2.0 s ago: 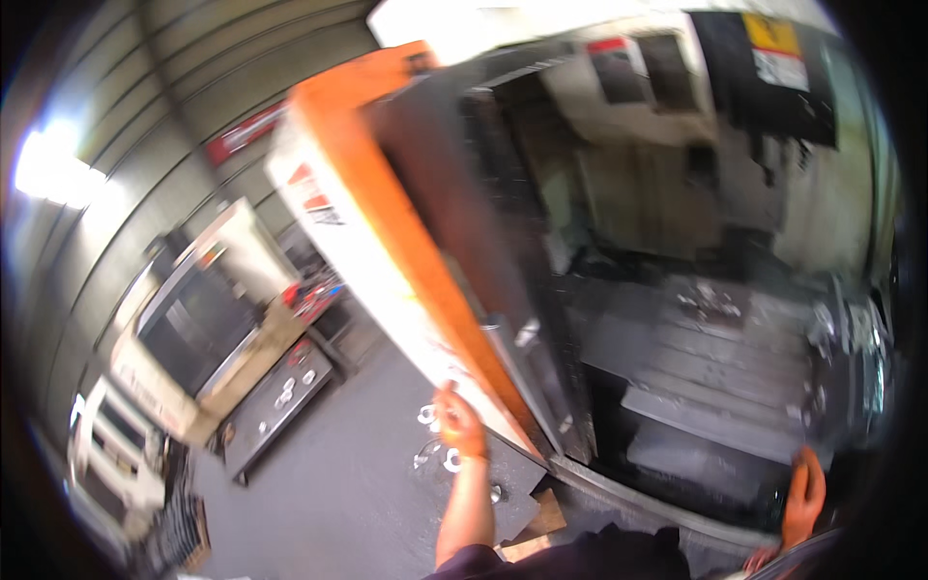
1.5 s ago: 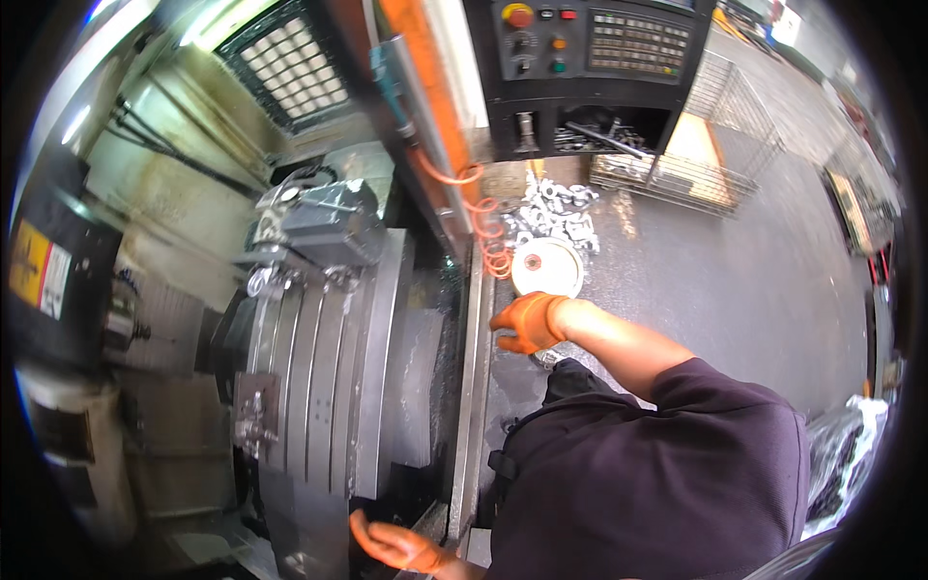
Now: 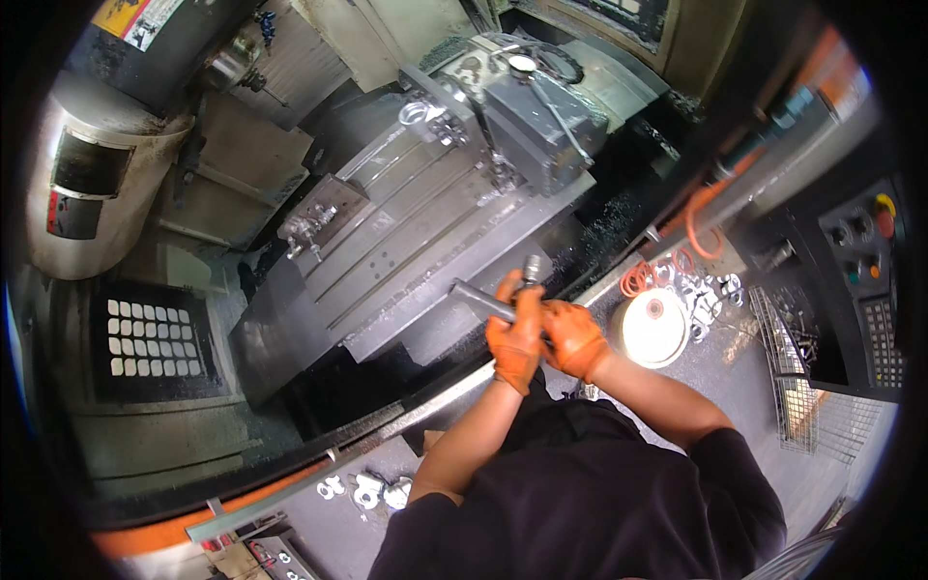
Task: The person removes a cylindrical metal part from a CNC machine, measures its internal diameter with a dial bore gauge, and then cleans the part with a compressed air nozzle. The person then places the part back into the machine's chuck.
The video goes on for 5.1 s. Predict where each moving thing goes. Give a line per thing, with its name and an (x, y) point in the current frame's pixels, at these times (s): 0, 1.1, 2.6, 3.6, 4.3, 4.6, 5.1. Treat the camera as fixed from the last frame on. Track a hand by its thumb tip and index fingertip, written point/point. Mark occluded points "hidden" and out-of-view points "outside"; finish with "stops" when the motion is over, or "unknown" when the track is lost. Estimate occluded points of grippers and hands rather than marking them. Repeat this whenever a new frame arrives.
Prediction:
steel socket wrench: (503, 304) (433, 168) (410, 158) (392, 125) (381, 127) (359, 141) (401, 199)
left hand: (534, 295)/(522, 274) (458, 172)/(450, 172) (439, 149)/(451, 161) (417, 128)/(409, 125) (389, 124)/(396, 129) (383, 149)/(388, 147) (404, 218)/(393, 204)
right hand: (536, 341)/(533, 310) (453, 112)/(450, 87) (461, 107)/(453, 89) (459, 112)/(451, 91) (462, 114)/(453, 92) stops

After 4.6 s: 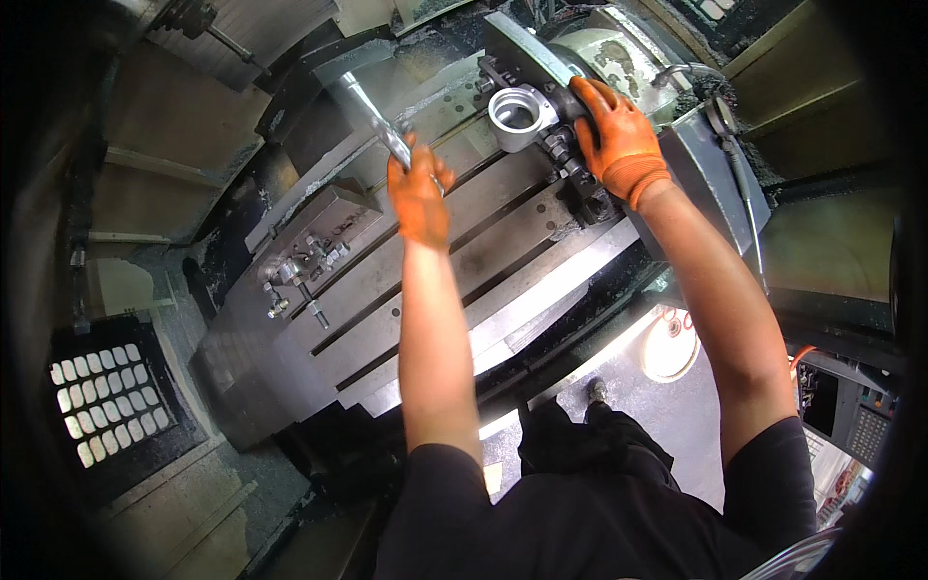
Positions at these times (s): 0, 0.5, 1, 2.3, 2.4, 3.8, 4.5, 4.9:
cylindrical silver metal part: (518, 116) (518, 116) (518, 116) (515, 112) (515, 112) (774, 530) (780, 544) (776, 532)
dial bore gauge: (740, 171) (740, 171) (740, 171) (740, 171) (740, 171) (792, 553) outside outside
steel socket wrench: (389, 135) (432, 218) (429, 230) stops
left hand: (422, 147)/(423, 141) (429, 239)/(410, 217) (502, 70)/(493, 57) (537, 141)/(509, 105) (536, 140)/(508, 105) (743, 522)/(774, 481) (755, 528)/(798, 507) (747, 530)/(787, 493)

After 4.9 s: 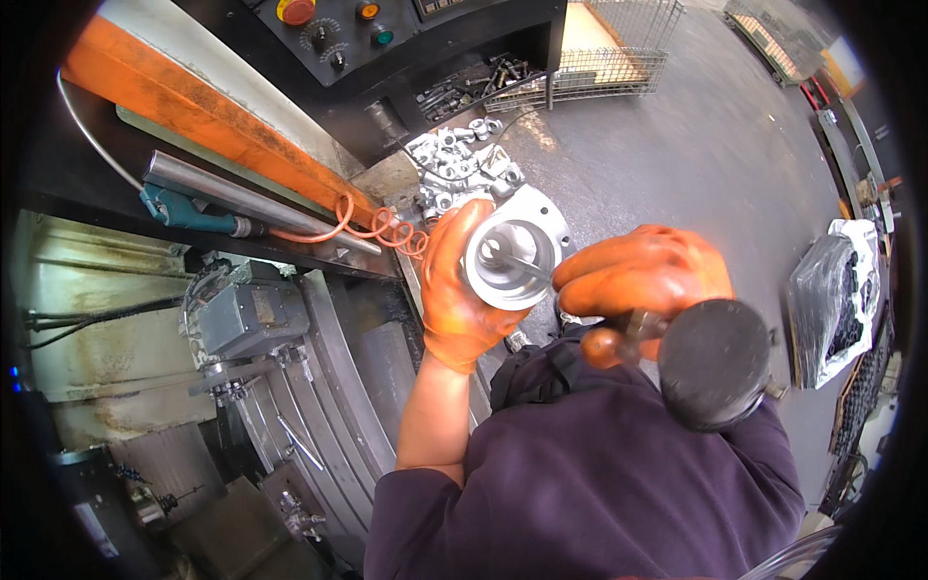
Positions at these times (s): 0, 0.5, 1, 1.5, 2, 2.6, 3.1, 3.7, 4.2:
cylindrical silver metal part: (513, 255) (560, 248) (628, 253) (656, 247) (649, 271) (657, 251) (656, 249) (610, 252) (577, 235)
dial bore gauge: (642, 323) (661, 320) (730, 273) (736, 297) (695, 205) (669, 157) (665, 155) (714, 271) (676, 226)
left hand: (541, 287)/(477, 212) (572, 277)/(524, 201) (626, 275)/(598, 206) (672, 305)/(610, 207) (660, 291)/(632, 228) (661, 277)/(638, 226) (663, 274)/(637, 224) (634, 269)/(545, 232) (614, 254)/(547, 213)
right hand: (576, 340)/(581, 306) (609, 329)/(598, 287) (709, 295)/(684, 239) (705, 308)/(702, 262) (669, 255)/(662, 235) (645, 191)/(637, 188) (646, 184)/(638, 183) (672, 303)/(660, 247) (638, 263)/(633, 238)

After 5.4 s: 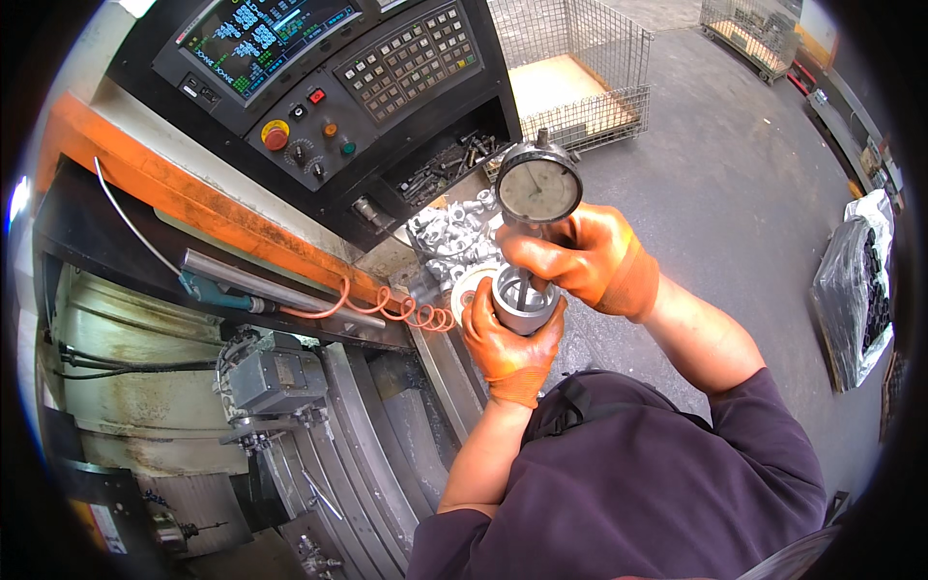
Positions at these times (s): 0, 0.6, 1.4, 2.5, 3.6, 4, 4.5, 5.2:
cylindrical silver metal part: (525, 300) (524, 300) (525, 300) (527, 302) (522, 340) (527, 351) (531, 363) (535, 360)
dial bore gauge: (534, 222) (534, 224) (536, 224) (535, 221) (579, 355) (504, 279) (493, 253) (508, 254)
left hand: (561, 303)/(489, 278) (560, 303)/(489, 279) (561, 302)/(491, 277) (563, 304)/(494, 279) (546, 379)/(514, 289) (514, 385)/(528, 292) (490, 386)/(522, 305) (498, 386)/(529, 299)
right hand: (517, 256)/(514, 248) (519, 258)/(512, 248) (523, 255)/(509, 241) (517, 256)/(515, 247) (569, 362)/(516, 318) (510, 322)/(498, 314) (516, 301)/(481, 287) (533, 316)/(493, 287)

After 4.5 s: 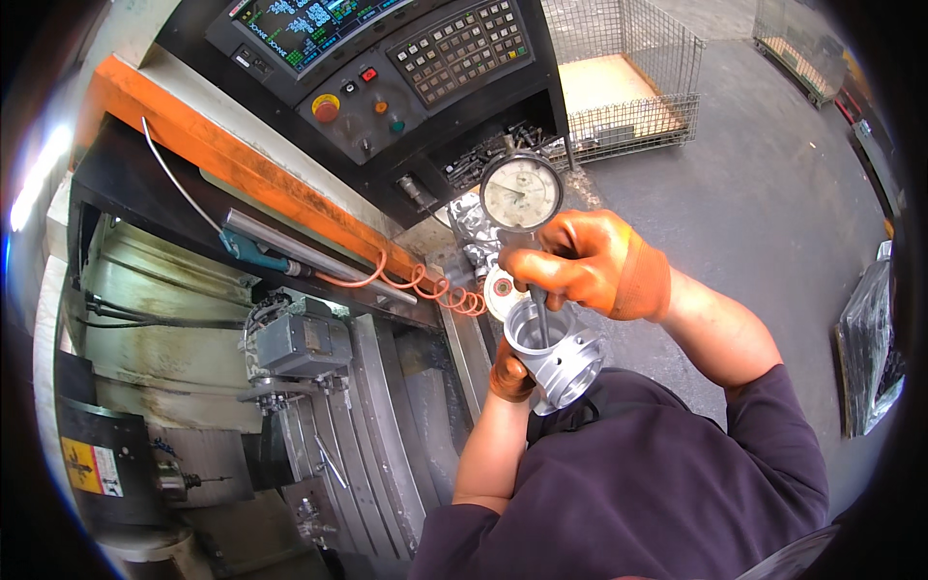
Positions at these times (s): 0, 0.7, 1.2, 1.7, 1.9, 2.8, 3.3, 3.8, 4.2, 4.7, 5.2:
dial bore gauge: (528, 239) (541, 242) (541, 245) (545, 244) (547, 243) (546, 242) (545, 238) (548, 245) (560, 245) (675, 324) (649, 411)
left hand: (510, 369)/(552, 295) (518, 369)/(559, 290) (516, 369)/(556, 290) (515, 369)/(553, 286) (516, 368)/(554, 286) (512, 364)/(550, 282) (513, 366)/(553, 290) (515, 366)/(554, 283) (538, 387)/(561, 288) (556, 399)/(544, 302) (546, 375)/(512, 299)
right hand: (544, 288)/(513, 271) (560, 304)/(524, 271) (556, 311)/(520, 272) (559, 307)/(524, 272) (560, 304)/(527, 273) (556, 295)/(528, 271) (558, 292)/(528, 270) (541, 278)/(528, 274) (550, 284)/(531, 274) (672, 360)/(642, 305) (611, 421)/(608, 388)

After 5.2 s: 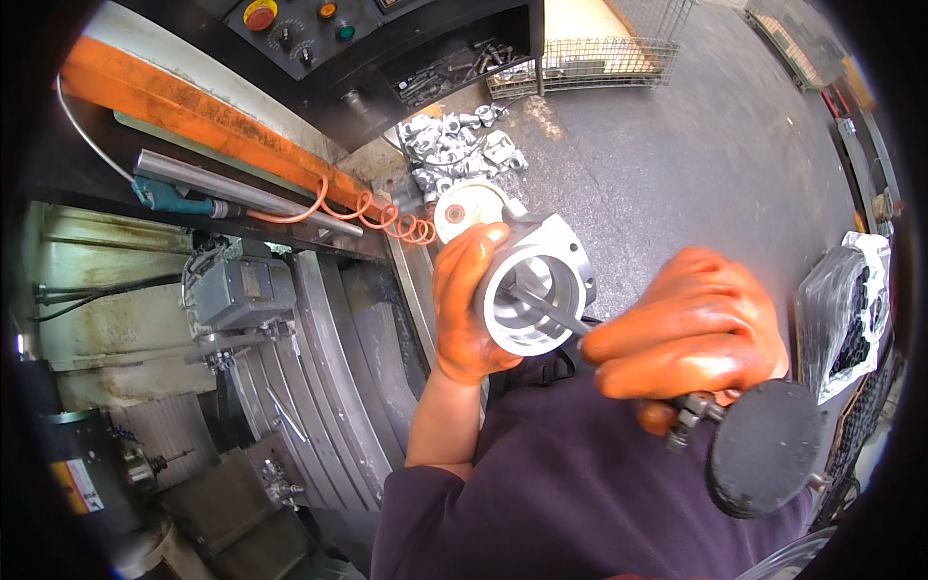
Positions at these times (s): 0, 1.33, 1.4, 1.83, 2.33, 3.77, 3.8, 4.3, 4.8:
cylindrical silver metal part: (534, 293) (499, 260) (495, 253) (527, 255) (537, 258) (535, 255) (535, 255) (546, 277) (515, 349)
dial bore gauge: (676, 400) (605, 293) (592, 272) (531, 159) (543, 156) (547, 162) (547, 162) (591, 188) (637, 366)
left hand: (529, 333)/(484, 236) (536, 345)/(478, 221) (536, 328)/(489, 218) (562, 289)/(502, 208) (569, 293)/(511, 212) (566, 290)/(502, 207) (567, 291)/(502, 206) (572, 304)/(518, 219) (515, 398)/(520, 276)
right hand: (626, 406)/(630, 371) (574, 308)/(560, 298) (575, 305)/(563, 290) (537, 208)/(510, 191) (547, 211)/(522, 182) (546, 215)/(523, 194) (545, 215)/(522, 193) (571, 236)/(551, 209) (556, 376)/(534, 340)

